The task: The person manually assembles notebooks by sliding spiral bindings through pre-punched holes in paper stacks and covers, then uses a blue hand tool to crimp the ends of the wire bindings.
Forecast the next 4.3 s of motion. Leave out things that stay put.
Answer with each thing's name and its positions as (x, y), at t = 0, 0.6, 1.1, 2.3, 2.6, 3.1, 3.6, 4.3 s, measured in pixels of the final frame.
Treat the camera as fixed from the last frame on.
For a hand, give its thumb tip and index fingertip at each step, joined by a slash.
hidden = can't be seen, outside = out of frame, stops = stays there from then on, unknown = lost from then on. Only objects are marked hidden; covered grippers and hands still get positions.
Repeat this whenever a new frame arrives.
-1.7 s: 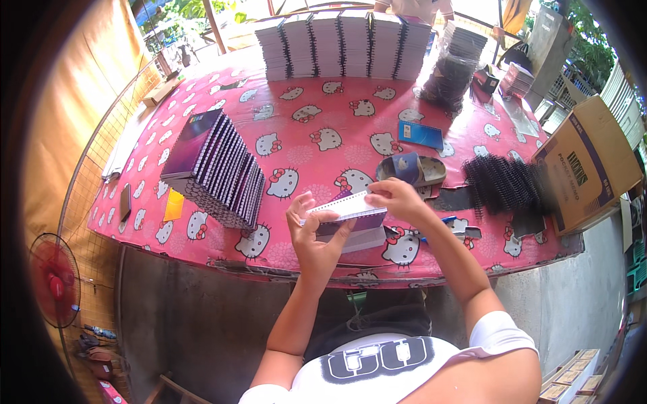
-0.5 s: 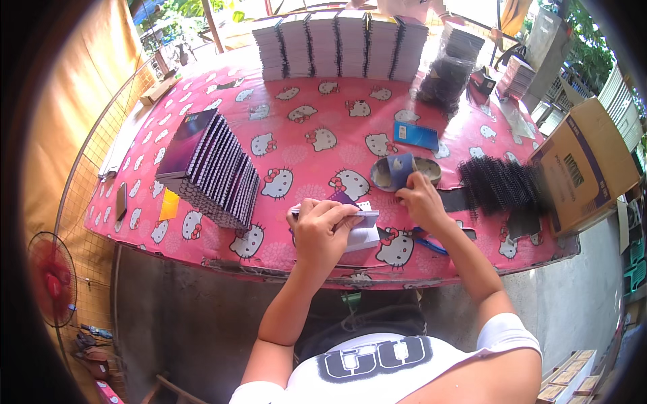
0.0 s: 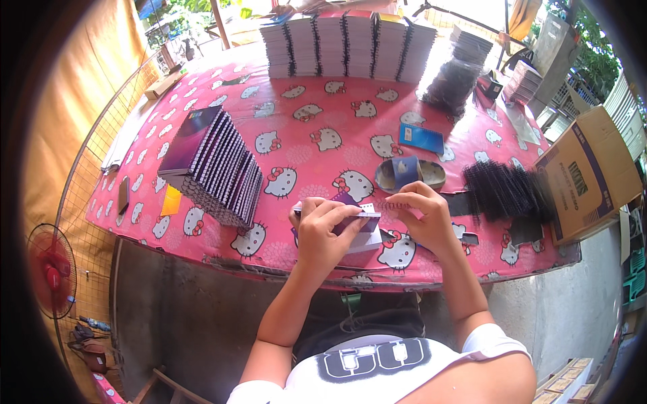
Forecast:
blue slide sandal: (409, 174) (409, 174) (409, 174) (403, 171) (360, 170) (387, 179) stops
blue-handled pliers: (419, 241) (419, 241) (419, 241) (419, 241) (419, 241) (419, 241) (399, 257) (389, 249)
purple notebook: (344, 217) (340, 215) (338, 214) (358, 216) (348, 221) (339, 223) (330, 217) (334, 228)
black spiral coil: (402, 209) (390, 213) (385, 211) (386, 202) (359, 201) (347, 199) (350, 214) (328, 205)
left hand: (360, 221)/(356, 210) (360, 222)/(356, 211) (359, 219)/(356, 208) (354, 207)/(338, 192) (331, 205)/(320, 187) (326, 205)/(316, 193) (353, 244)/(343, 239) (316, 221)/(301, 220)
right hand: (393, 214)/(388, 201) (376, 218)/(379, 206) (371, 213)/(375, 206) (395, 186)/(386, 166) (382, 188)/(369, 165) (424, 214)/(427, 182) (401, 266)/(403, 244) (394, 253)/(391, 240)

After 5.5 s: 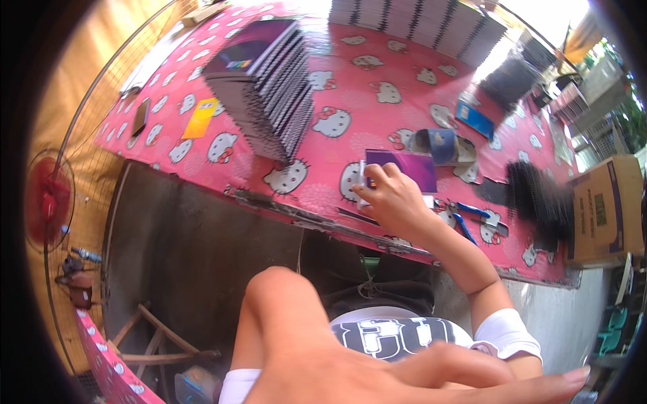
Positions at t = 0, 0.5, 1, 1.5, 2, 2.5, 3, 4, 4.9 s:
purple notebook: (404, 172) (404, 172) (402, 166) (394, 184) (402, 173) (400, 179) (401, 183) (396, 181) (395, 176)
black spiral coil: hidden hidden hidden hidden (509, 171) (457, 186) (443, 177) (441, 183) (450, 191)
left hand: outside (167, 316)/(326, 370) (376, 167)/(360, 138) (387, 183)/(390, 146) (421, 178)/(417, 167) (414, 186)/(418, 172) (408, 189)/(421, 183) (409, 191)/(418, 184) (423, 184)/(424, 171)
right hand: (368, 207)/(356, 188) (377, 206)/(362, 191) (405, 201)/(407, 176) (405, 189)/(415, 176) (506, 177)/(513, 179) (440, 192)/(440, 174) (427, 189)/(424, 178) (426, 187)/(424, 179) (441, 188)/(437, 176)

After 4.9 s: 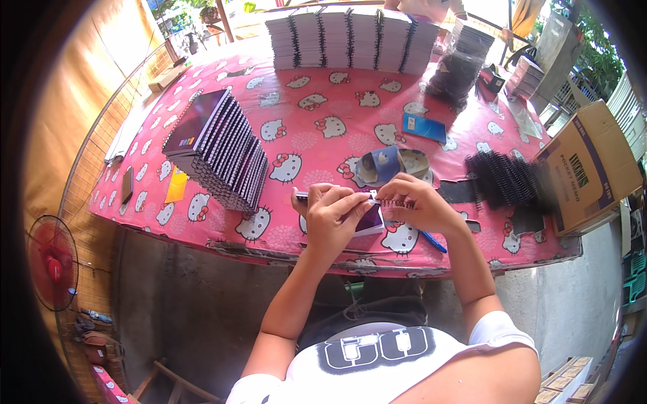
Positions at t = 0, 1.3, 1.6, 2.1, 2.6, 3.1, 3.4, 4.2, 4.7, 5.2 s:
blue slide sandal: (392, 164) (390, 165) (387, 152) (401, 167) (405, 158) (360, 165) (377, 154) (415, 170) stops
blue-handled pliers: (431, 238) (431, 238) (431, 238) (431, 238) (431, 238) (431, 238) (431, 238) (377, 235) (393, 230) (414, 223)
purple notebook: (339, 204) (344, 215) (360, 207) (361, 210) (358, 210) (353, 213) (353, 210) (350, 205) (344, 206) (253, 165)
black spiral coil: (396, 204) (404, 211) (402, 195) (404, 203) (380, 194) (373, 201) (358, 188) (366, 203) (355, 198) (226, 179)
left hand: (368, 205)/(364, 193) (359, 216)/(356, 205) (373, 203)/(363, 190) (372, 203)/(360, 194) (342, 195)/(329, 178) (332, 198)/(324, 177) (329, 200)/(323, 183) (360, 228)/(356, 221) (348, 219)/(344, 214) (225, 194)/(198, 177)
right hand: (387, 204)/(380, 194) (404, 175)/(406, 162) (410, 174)/(415, 156) (417, 185)/(413, 167) (396, 179)/(385, 155) (383, 170)/(376, 148) (408, 167)/(406, 149) (385, 252)/(387, 224) (402, 237)/(399, 229) (274, 129)/(262, 100)

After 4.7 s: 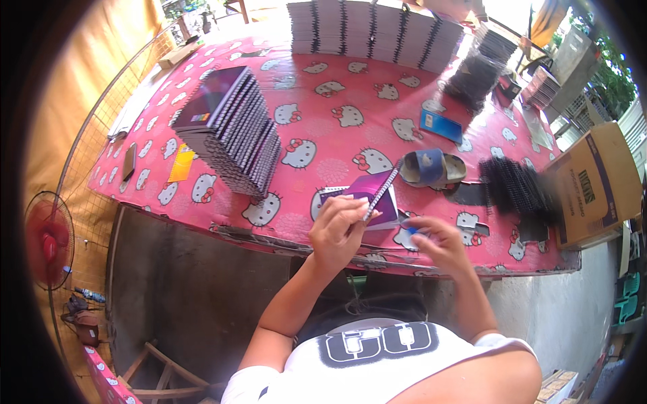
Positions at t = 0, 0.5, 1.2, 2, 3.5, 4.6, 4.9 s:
blue-handled pliers: (413, 227) (433, 223) (460, 216) stops
purple notebook: (366, 197) (282, 144) (214, 92) stops
purple notebook: (332, 198) (332, 198) (332, 198) (342, 208) (380, 192) (372, 196) (371, 198)
black spiral coil: (382, 191) (250, 157) (234, 91) stops
black spiral coil: hidden hidden hidden hidden (488, 174) (416, 199) (411, 202)
left hand: (369, 211)/(366, 206) (245, 173)/(215, 152) (140, 236)/(136, 198) (279, 217)/(285, 198) (378, 198)/(377, 189) (382, 204)/(377, 191) (378, 205)/(375, 191)
right hand: (418, 234)/(415, 226) (307, 108)/(298, 75) (344, 230)/(328, 214) (350, 220)/(342, 218) (481, 176)/(491, 175) (409, 207)/(409, 201) (397, 203)/(401, 194)

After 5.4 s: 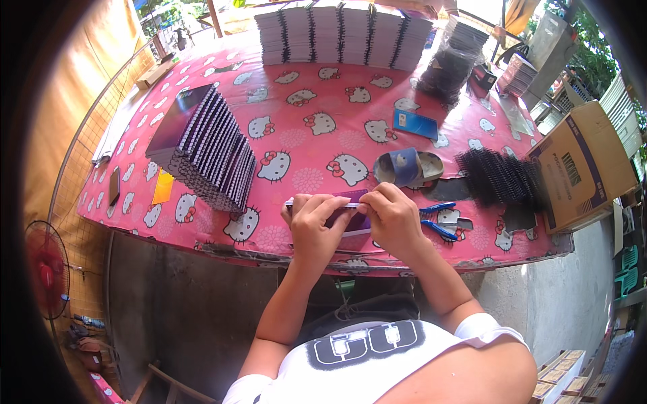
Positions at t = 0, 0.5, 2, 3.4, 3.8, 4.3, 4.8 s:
blue slide sandal: (407, 168) (407, 149) (371, 166) stops
purple notebook: (332, 209) (348, 213) (320, 194) (223, 153) (184, 118) (177, 118) (177, 118)
purple notebook: (356, 222) (356, 222) (356, 222) (356, 222) (356, 222) (356, 222) (334, 215)
black spiral coil: (366, 206) (389, 209) (323, 187) (178, 153) (162, 111) (149, 128) (149, 128)
left hand: (348, 213)/(345, 201) (362, 211)/(353, 196) (333, 220)/(321, 216) (218, 175)/(195, 184) (152, 133)/(156, 134) (131, 237)/(119, 212) (252, 221)/(250, 199)
right hand: (363, 207)/(365, 203) (419, 173)/(424, 157) (425, 236)/(426, 203) (270, 127)/(276, 60) (197, 80)/(209, 74) (318, 240)/(300, 227) (325, 235)/(310, 228)

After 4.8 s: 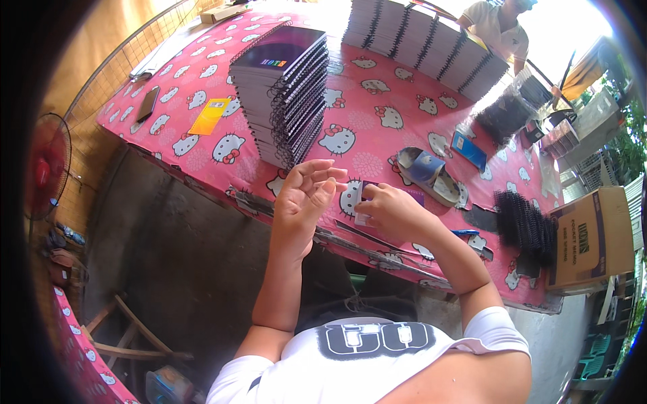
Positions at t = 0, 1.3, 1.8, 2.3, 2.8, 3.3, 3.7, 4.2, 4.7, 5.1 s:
blue slide sandal: (429, 175) (429, 175) (429, 175) (429, 175) (429, 175) (429, 175) (429, 175) (490, 193) (431, 179) (427, 173)
purple notebook: (389, 206) (406, 194) (400, 193) (400, 197) (399, 196) (395, 195) (394, 197) (404, 207) (403, 205) (394, 205)
black spiral coil: hidden (498, 200) (451, 207) (443, 209) (434, 204) (426, 202) (419, 200) (447, 213) (429, 205) (417, 203)
left hand: (328, 183)/(329, 161) (408, 197)/(407, 193) (410, 203)/(407, 191) (411, 204)/(408, 193) (408, 206)/(409, 191) (409, 206)/(410, 192) (406, 207)/(408, 194) (408, 209)/(403, 194) (402, 196)/(389, 179) (376, 191)/(371, 170)
right hand: (370, 222)/(359, 211) (494, 195)/(498, 193) (442, 214)/(441, 197) (432, 212)/(432, 205) (423, 200)/(430, 197) (422, 202)/(429, 200) (424, 200)/(423, 198) (448, 189)/(450, 173) (435, 194)/(432, 173) (423, 189)/(423, 166)

